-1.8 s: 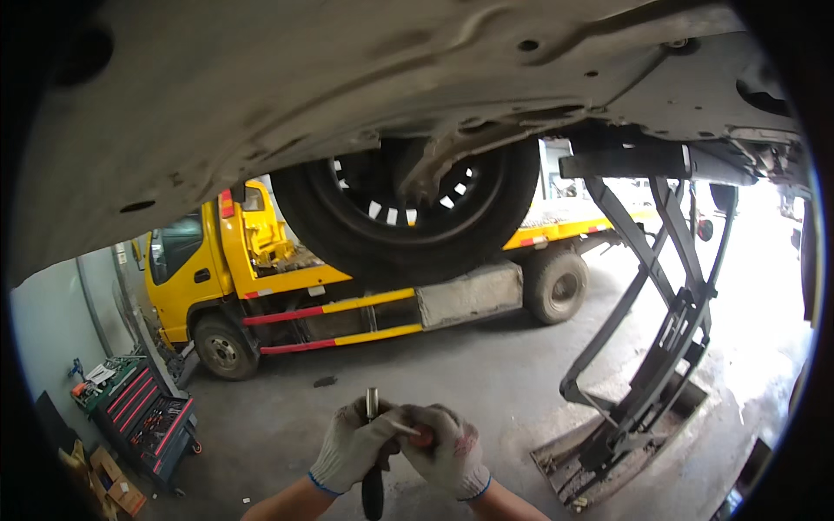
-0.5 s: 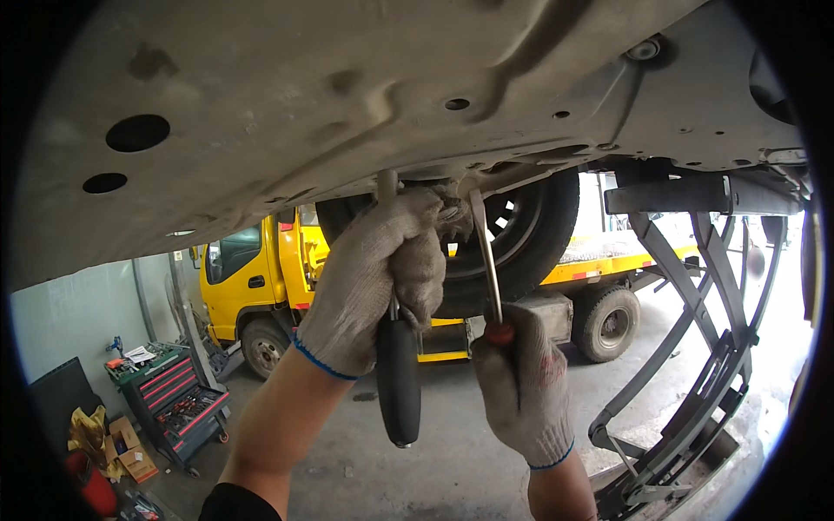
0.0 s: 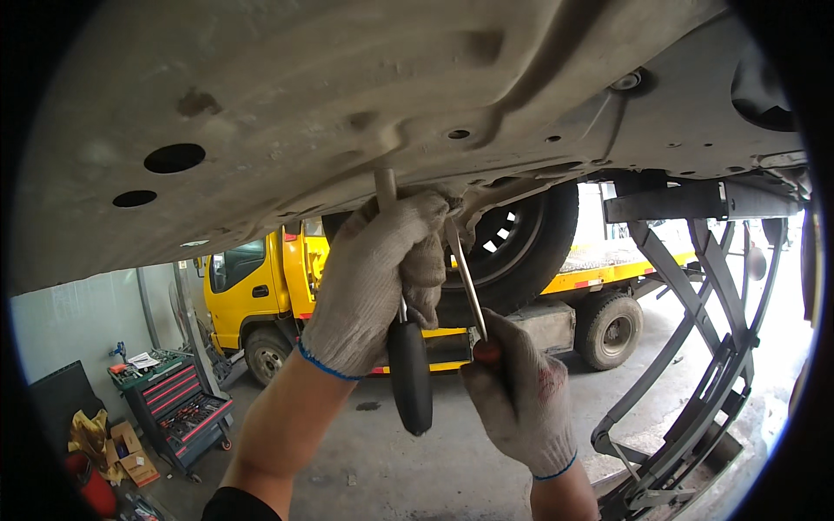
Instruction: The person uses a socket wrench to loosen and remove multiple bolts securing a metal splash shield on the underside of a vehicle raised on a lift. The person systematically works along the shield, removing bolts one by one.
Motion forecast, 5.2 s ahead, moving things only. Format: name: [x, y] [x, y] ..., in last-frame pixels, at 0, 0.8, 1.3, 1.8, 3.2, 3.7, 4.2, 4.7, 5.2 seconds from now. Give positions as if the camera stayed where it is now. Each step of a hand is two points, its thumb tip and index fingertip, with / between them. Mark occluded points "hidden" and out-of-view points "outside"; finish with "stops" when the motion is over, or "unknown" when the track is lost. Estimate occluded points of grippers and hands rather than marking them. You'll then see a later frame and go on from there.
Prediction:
socket wrench with black handle: [403, 319] [432, 303] [393, 304] [382, 195] [404, 190] [396, 192] [412, 189] stops
flathead screwdriver with red and black handle: [485, 341] [494, 297] [525, 317] [513, 225] [497, 212] [513, 309] [514, 325] [514, 342] [507, 304]
left hand: [429, 200]/[436, 234] [455, 171]/[465, 188] [434, 219]/[441, 233] [408, 190]/[404, 197] [435, 194]/[430, 152] [420, 194]/[426, 151] [437, 193]/[442, 152] [439, 193]/[444, 149] [445, 192]/[444, 147]
right hand: [472, 375]/[487, 317] [482, 289]/[486, 169] [494, 290]/[492, 221] [481, 181]/[478, 168] [466, 134]/[480, 153] [514, 233]/[492, 250] outside [514, 389]/[536, 301] [501, 346]/[533, 258]

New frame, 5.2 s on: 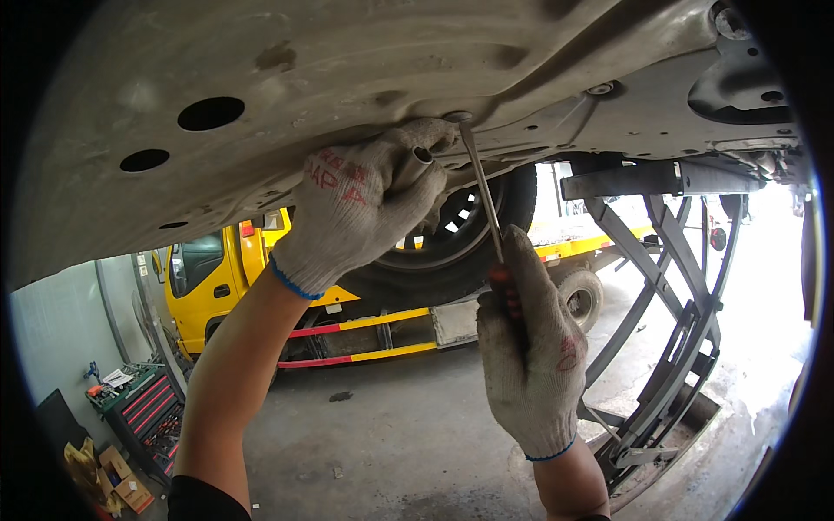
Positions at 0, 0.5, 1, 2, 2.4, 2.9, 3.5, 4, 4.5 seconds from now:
socket wrench with black handle: [410, 171] [406, 166] [403, 162] [390, 408] outside outside outside outside hidden
flathead screwdriver with red and black handle: [500, 270] [481, 264] [473, 263] [465, 425] outside [378, 508] outside outside outside
small round plastic fastener: [457, 117] [457, 117] [451, 113] [506, 110] hidden hidden hidden hidden hidden
left hand: [440, 176]/[435, 136] [432, 171]/[429, 129] [419, 169]/[424, 135] [414, 367]/[429, 360] [385, 508]/[388, 496] outside/[346, 507] outside outside outside
right hand: [497, 307]/[521, 229] [478, 316]/[493, 236] [482, 309]/[470, 236] [438, 442]/[448, 425] outside [367, 516]/[368, 509] outside outside outside

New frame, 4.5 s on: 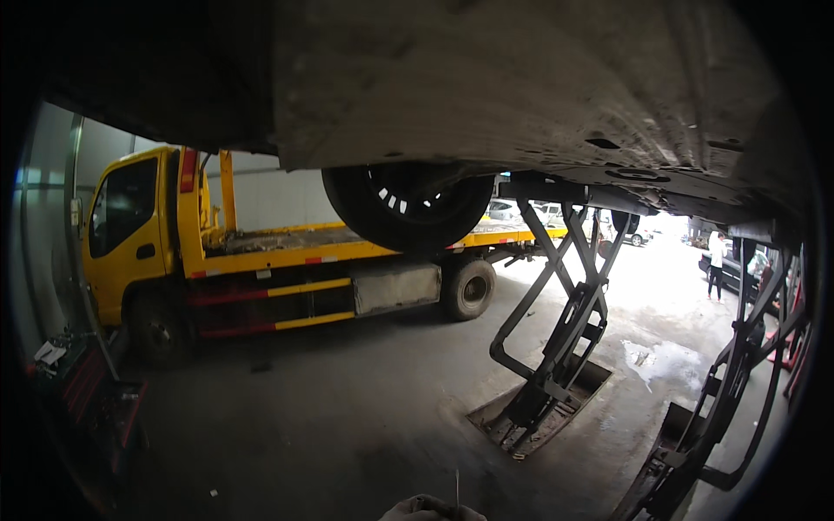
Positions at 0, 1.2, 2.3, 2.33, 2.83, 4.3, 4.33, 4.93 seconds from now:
socket wrench with black handle: hidden [475, 14] outside outside outside outside outside outside
flathead screwdriver with red and black handle: [457, 501] hidden hidden hidden hidden [639, 516] [647, 510] hidden
left hand: [438, 509]/[446, 499] outside/[564, 3] unknown

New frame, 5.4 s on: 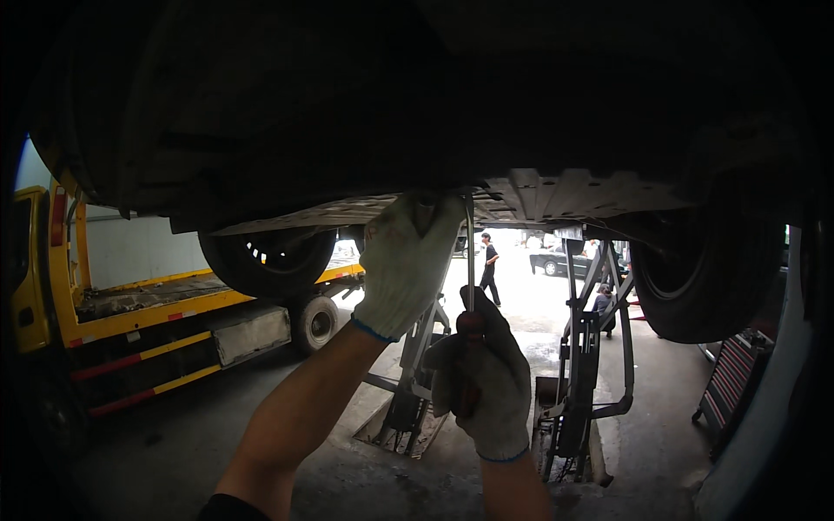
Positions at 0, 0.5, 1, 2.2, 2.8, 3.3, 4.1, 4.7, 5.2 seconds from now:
socket wrench with black handle: [424, 216] [418, 221] [427, 208] [427, 212] [433, 207] [418, 200] [398, 270] [413, 256] [422, 303]
flathead screwdriver with red and black handle: [470, 314] [465, 317] [457, 310] [468, 310] [465, 304] [454, 302] [461, 309] [468, 314] [470, 321]
left hand: [457, 207]/[441, 238] [447, 205]/[434, 231] [432, 222]/[445, 196] [442, 226]/[438, 201] [443, 204]/[433, 202] [430, 198]/[416, 186] [433, 198]/[428, 232] [450, 206]/[440, 246] [474, 252]/[477, 268]
right hand: [478, 347]/[467, 297] [469, 346]/[461, 302] [446, 343]/[453, 294] [463, 339]/[469, 291] [461, 325]/[464, 284] [462, 324]/[445, 277] [458, 327]/[446, 296] [492, 322]/[441, 286] [484, 323]/[441, 304]

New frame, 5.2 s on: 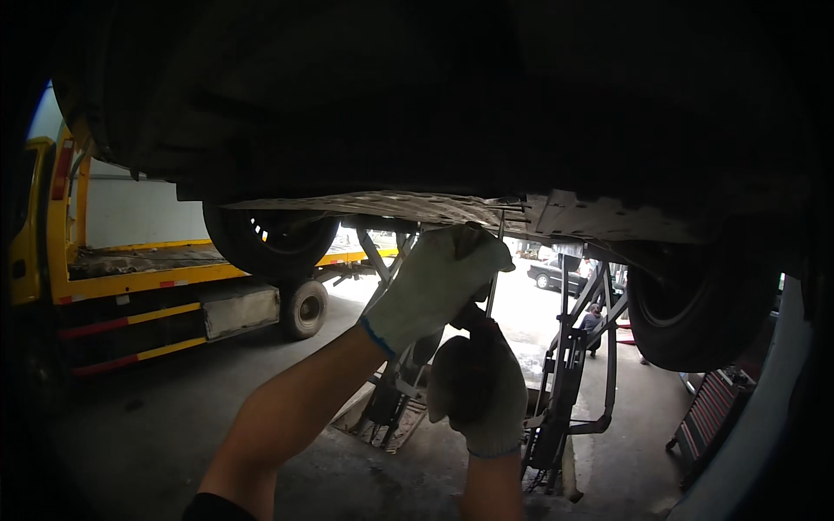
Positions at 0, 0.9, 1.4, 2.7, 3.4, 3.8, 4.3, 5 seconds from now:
socket wrench with black handle: [443, 300] [458, 299] [432, 285] [380, 236] hidden hidden [374, 480] [413, 403]
flathead screwdriver with red and black handle: [486, 322] [508, 319] [503, 321] [523, 252] hidden hidden [421, 481] [447, 423]
left hand: [501, 256]/[499, 272] [511, 234]/[499, 265] [478, 214]/[457, 264] [407, 210]/[408, 211] outside outside [377, 460]/[380, 463] [416, 394]/[413, 382]
right hand: [501, 324]/[457, 302] [517, 334]/[472, 317] [517, 337]/[465, 316] [506, 258]/[511, 254] outside outside [423, 488]/[420, 483] [458, 433]/[443, 425]

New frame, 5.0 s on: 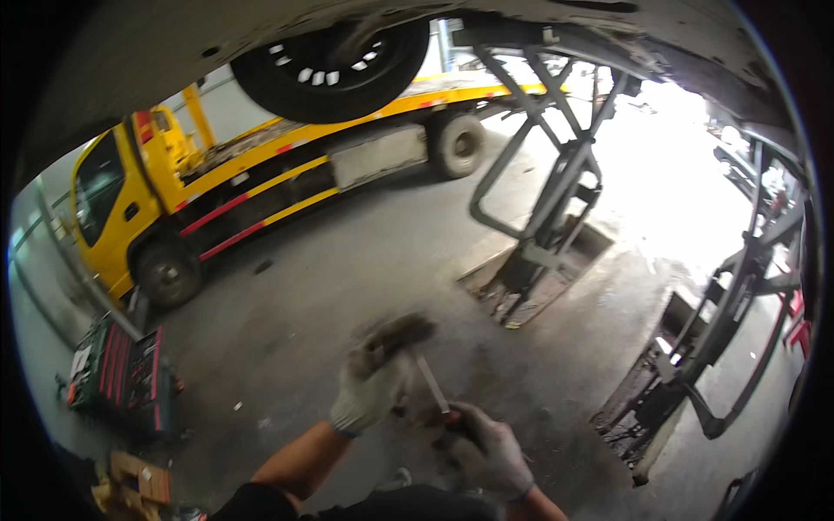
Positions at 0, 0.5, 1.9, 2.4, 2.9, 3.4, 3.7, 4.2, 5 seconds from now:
socket wrench with black handle: [380, 367] [418, 338] hidden hidden hidden hidden hidden hidden hidden
flathead screwdriver with red and black handle: [446, 413] [491, 332] outside outside outside outside hidden hidden outside
left hand: [395, 350]/[407, 321] [434, 329]/[435, 289] unknown
right hand: [447, 442]/[441, 411] [479, 339]/[481, 300] outside outside/[455, 3] outside unknown

